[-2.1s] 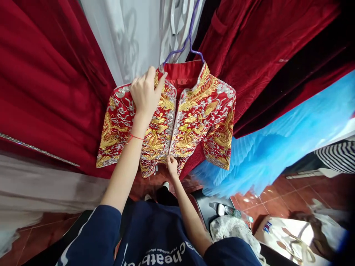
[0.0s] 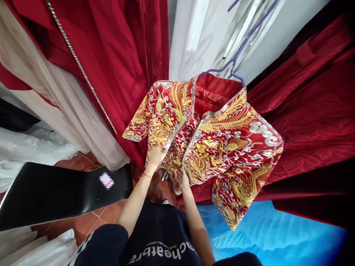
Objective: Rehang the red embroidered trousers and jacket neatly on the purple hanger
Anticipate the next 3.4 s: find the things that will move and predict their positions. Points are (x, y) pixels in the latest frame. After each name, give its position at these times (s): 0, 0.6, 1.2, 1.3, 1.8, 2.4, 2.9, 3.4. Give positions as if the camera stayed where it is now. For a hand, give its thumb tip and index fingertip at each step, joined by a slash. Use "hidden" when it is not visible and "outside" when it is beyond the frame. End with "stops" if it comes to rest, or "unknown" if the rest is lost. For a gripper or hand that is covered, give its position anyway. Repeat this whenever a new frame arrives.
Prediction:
red and gold embroidered jacket: (200, 140) (197, 137) (226, 160) (229, 166) (233, 168) (243, 185) (273, 201) (214, 235)
red embroidered trousers: (180, 151) (180, 151) (180, 151) (180, 151) (180, 151) (180, 151) (187, 143) (186, 147)
left hand: (166, 148)/(161, 149) (164, 111)/(149, 99) (161, 66)/(158, 73) (161, 65)/(157, 74) (161, 76)/(159, 85) (168, 73)/(169, 82) (170, 88)/(161, 87) (159, 107)/(158, 92)
right hand: (179, 165)/(175, 169) (193, 136)/(217, 129) (263, 152)/(294, 131) (272, 152)/(292, 133) (284, 145)/(277, 142) (295, 157)/(286, 165) outside (232, 211)/(240, 228)

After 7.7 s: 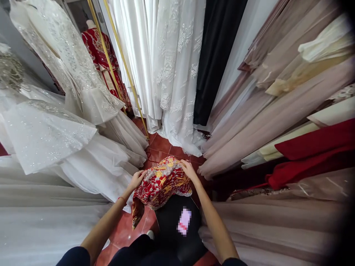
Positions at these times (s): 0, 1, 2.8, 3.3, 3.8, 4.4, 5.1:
red and gold embroidered jacket: (161, 185) (163, 193) (166, 184) (166, 181) (181, 181) stops
left hand: (150, 171)/(148, 177) (148, 165)/(146, 163) (165, 180)/(163, 176) (165, 184)/(161, 174) outside unknown
right hand: (181, 164)/(183, 170) (173, 158)/(176, 160) (175, 170)/(176, 164) unknown

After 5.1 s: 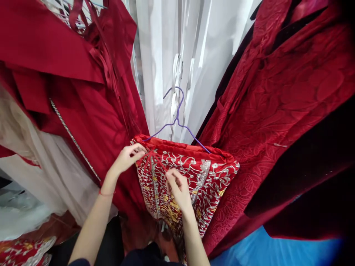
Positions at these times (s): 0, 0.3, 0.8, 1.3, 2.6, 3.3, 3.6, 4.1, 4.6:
red embroidered trousers: (180, 185) (174, 176) (168, 175) (167, 165) (175, 172) (181, 174) (178, 171) (176, 170) (171, 167)
left hand: (144, 150)/(144, 152) (143, 158)/(143, 164) (109, 140)/(111, 148) (141, 147)/(141, 140) (127, 148)/(126, 146) (145, 149)/(149, 147) (139, 151)/(145, 146) (143, 152)/(145, 151) (144, 143)/(146, 142)
right hand: (166, 173)/(165, 182) (163, 181)/(162, 188) (246, 196)/(236, 199) (164, 154)/(162, 152) (167, 173)/(171, 173) (144, 163)/(141, 167) (143, 164)/(140, 155) (146, 154)/(145, 157) (147, 155)/(146, 157)

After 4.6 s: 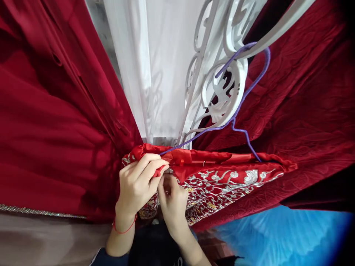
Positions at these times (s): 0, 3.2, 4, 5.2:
red embroidered trousers: (202, 183) (211, 197) (204, 204) outside
right hand: (165, 177)/(162, 180) (310, 174)/(300, 177) unknown

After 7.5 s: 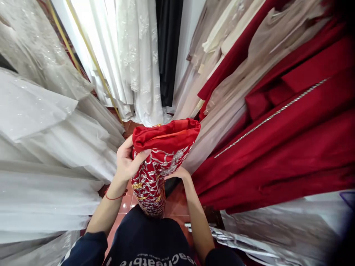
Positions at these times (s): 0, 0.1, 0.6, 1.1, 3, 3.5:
red embroidered trousers: (158, 163) (155, 160) (149, 133) (147, 135) (147, 121) (154, 124)
left hand: (150, 149)/(148, 137) (147, 145)/(145, 136) (127, 103)/(128, 104) (134, 116)/(132, 120) unknown

